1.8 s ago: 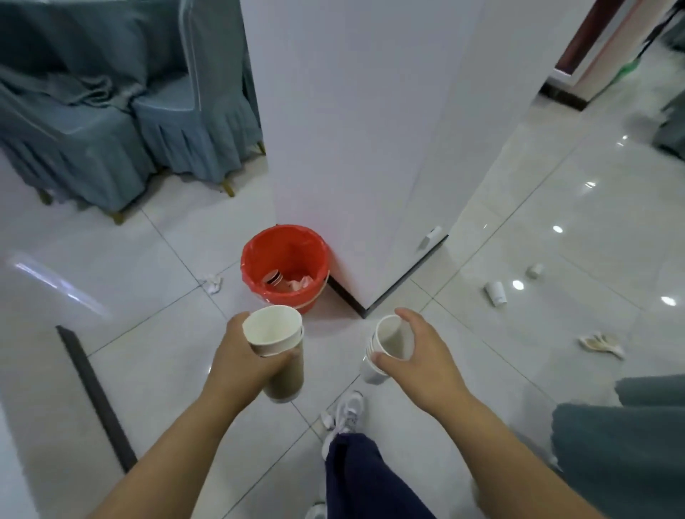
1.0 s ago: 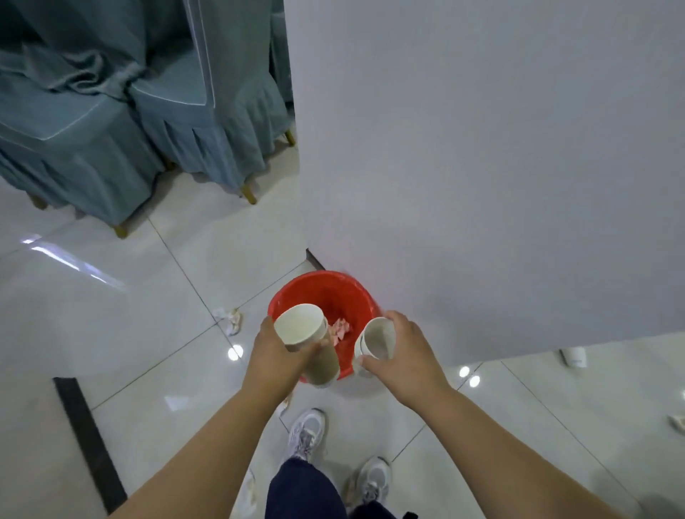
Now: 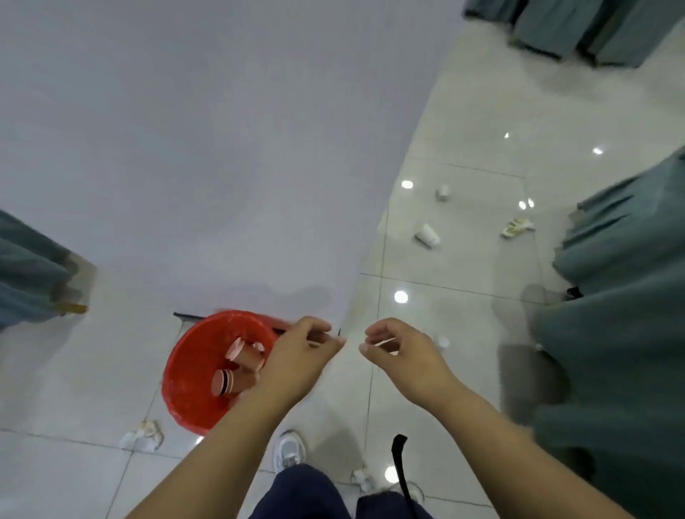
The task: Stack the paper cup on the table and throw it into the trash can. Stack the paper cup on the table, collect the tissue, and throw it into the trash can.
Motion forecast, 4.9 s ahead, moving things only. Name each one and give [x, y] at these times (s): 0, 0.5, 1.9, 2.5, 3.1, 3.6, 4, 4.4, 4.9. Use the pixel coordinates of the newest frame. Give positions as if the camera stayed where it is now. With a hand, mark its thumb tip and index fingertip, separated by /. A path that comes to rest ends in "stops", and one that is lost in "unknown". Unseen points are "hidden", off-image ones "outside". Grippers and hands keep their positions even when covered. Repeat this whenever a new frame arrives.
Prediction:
left hand: [344, 334]/[334, 327] outside outside outside outside outside outside outside outside
right hand: [360, 344]/[363, 337] outside outside outside outside outside outside outside outside

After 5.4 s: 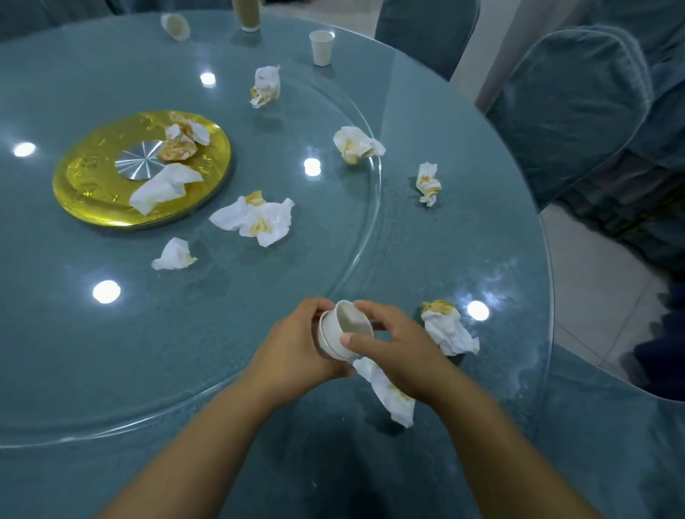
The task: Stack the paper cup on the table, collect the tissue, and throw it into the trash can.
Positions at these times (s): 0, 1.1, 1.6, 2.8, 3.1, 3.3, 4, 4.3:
small white paper cup: [348, 327] [263, 319] [136, 271] [41, 242] [38, 202] [47, 190] [61, 181] [54, 200]
small white paper cup: [332, 336] [256, 341] [134, 291] [38, 260] [38, 218] [46, 206] [62, 196] [53, 215]
crumpled tissue with brown stain: [387, 394] [379, 374] [274, 230] hidden hidden hidden hidden hidden
crumpled tissue with yellow tip: [448, 329] [383, 361] hidden hidden hidden hidden hidden hidden
long white tissue: [164, 187] [164, 187] [164, 187] [162, 195] [160, 196] [168, 207] [185, 161] [182, 194]
heavily stained brown tissue: [183, 138] [183, 138] [183, 138] [183, 138] [183, 138] [183, 138] [186, 136] [184, 162]
left hand: [357, 373]/[341, 315] [284, 350]/[262, 302] [166, 292]/[121, 253] [72, 257]/[21, 224] [70, 216]/[17, 185] [78, 206]/[28, 174] [91, 193]/[46, 164] [87, 214]/[33, 184]
right hand: [339, 336]/[342, 304] [375, 389]/[371, 362] [271, 244]/[272, 217] [137, 215]/[143, 200] [136, 199]/[133, 173] [149, 200]/[148, 189] [156, 159]/[164, 146] [162, 189]/[164, 181]

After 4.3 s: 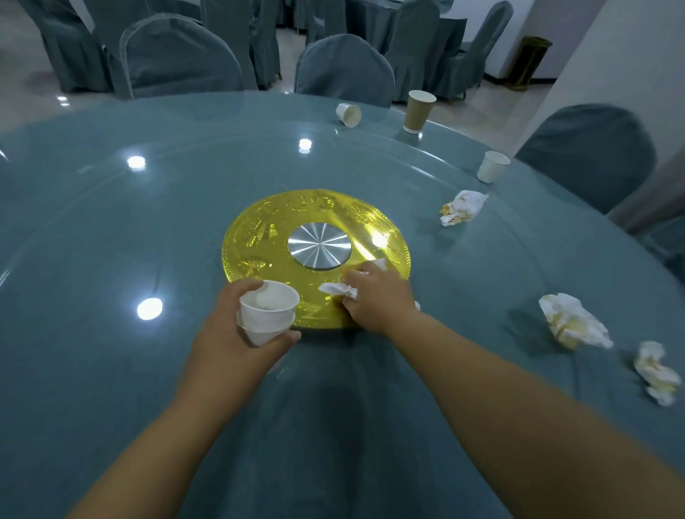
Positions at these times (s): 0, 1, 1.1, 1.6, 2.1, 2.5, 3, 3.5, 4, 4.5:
long white tissue: [339, 289] outside outside hidden hidden hidden hidden outside outside outside
heavily stained brown tissue: [374, 266] outside hidden hidden hidden hidden hidden hidden hidden hidden

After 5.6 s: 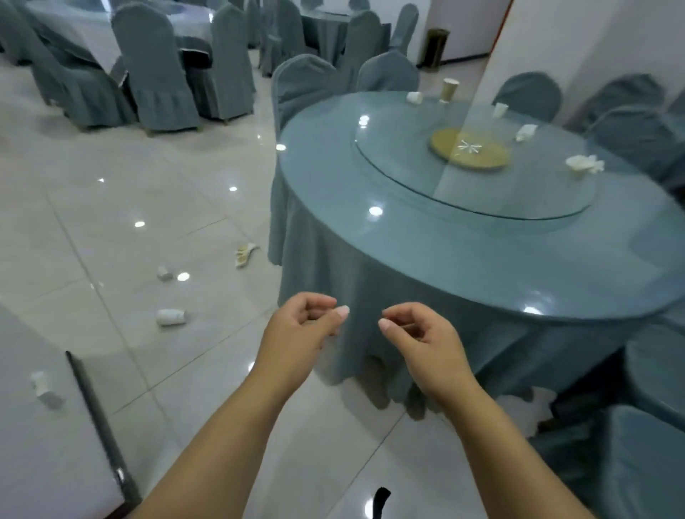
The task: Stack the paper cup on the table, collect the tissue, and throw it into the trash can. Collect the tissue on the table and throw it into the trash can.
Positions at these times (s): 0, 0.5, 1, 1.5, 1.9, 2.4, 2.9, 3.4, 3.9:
crumpled yellowish tissue: [581, 164] [581, 164] [581, 164] [581, 164] [581, 164] [581, 164] [581, 167] [589, 157] [567, 161]
small twisted stained tissue: [597, 166] [597, 166] [597, 166] [597, 166] [597, 166] [597, 166] [597, 166] [589, 163] [567, 166]
left hand: [344, 307]/[338, 303] [537, 240]/[531, 237] [673, 208]/[661, 209] outside [662, 175]/[654, 177] [622, 159]/[618, 158] [596, 169]/[592, 167] [584, 155]/[583, 152] [559, 145]/[552, 138]
right hand: [380, 322]/[379, 317] [567, 260]/[570, 258] outside outside outside [643, 176]/[647, 177] [592, 165]/[593, 153] [601, 157]/[597, 154] [582, 159]/[575, 156]

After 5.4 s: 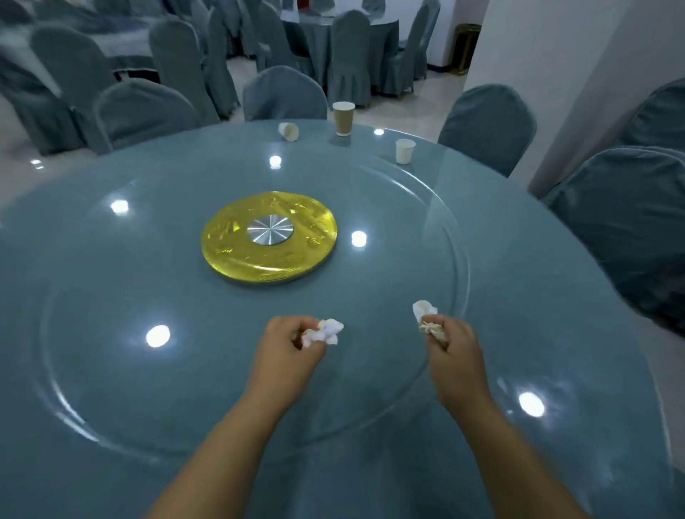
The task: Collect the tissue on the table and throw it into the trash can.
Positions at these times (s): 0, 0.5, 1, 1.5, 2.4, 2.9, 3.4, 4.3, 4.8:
crumpled yellowish tissue: [428, 319] outside outside outside outside outside outside [81, 56] [139, 50]
small twisted stained tissue: [433, 330] outside outside outside hidden hidden hidden hidden hidden
crumpled tissue with orange stain: [322, 333] outside outside outside outside hidden hidden hidden hidden
left hand: [326, 340]/[335, 340] outside outside outside outside outside outside [69, 32]/[71, 31] [138, 28]/[139, 28]
right hand: [429, 334]/[423, 320] outside outside outside outside outside outside [84, 53]/[82, 49] [140, 46]/[143, 46]

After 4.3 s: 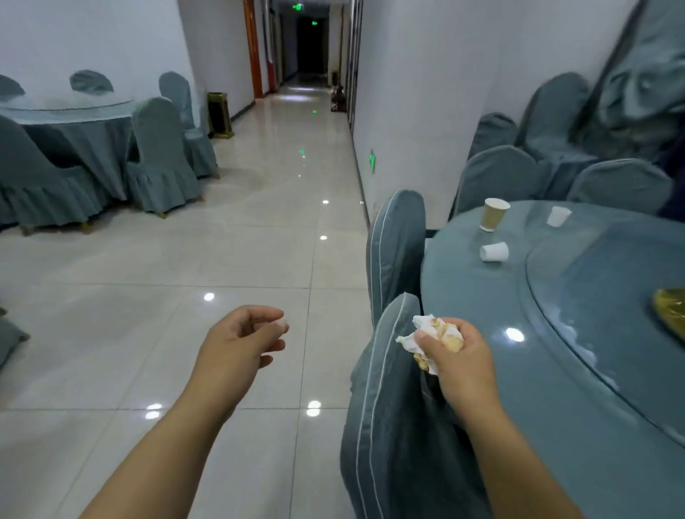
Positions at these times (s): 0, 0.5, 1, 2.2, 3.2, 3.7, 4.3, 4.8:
crumpled yellowish tissue: [431, 341] [415, 256] [394, 195] [472, 180] [532, 208] [508, 219] [508, 199] [509, 182]
small white paper cup: [559, 216] [559, 216] [559, 216] [559, 216] [561, 216] [565, 216] [530, 207] [526, 203]
small white paper cup: [493, 253] [493, 253] [493, 253] [493, 253] [493, 253] [496, 252] [500, 252] [532, 188]
left hand: [282, 321]/[283, 314] [291, 223]/[294, 221] [326, 174]/[328, 173] [450, 148]/[450, 147] [551, 209]/[569, 199] [560, 207]/[572, 204] [516, 193]/[543, 191] [512, 189]/[540, 186]
right hand: [418, 333]/[431, 326] [403, 249]/[418, 245] [388, 192]/[395, 190] [474, 180]/[476, 176] [529, 213]/[538, 204] [514, 220]/[513, 222] [497, 238]/[512, 247] [524, 180]/[518, 180]

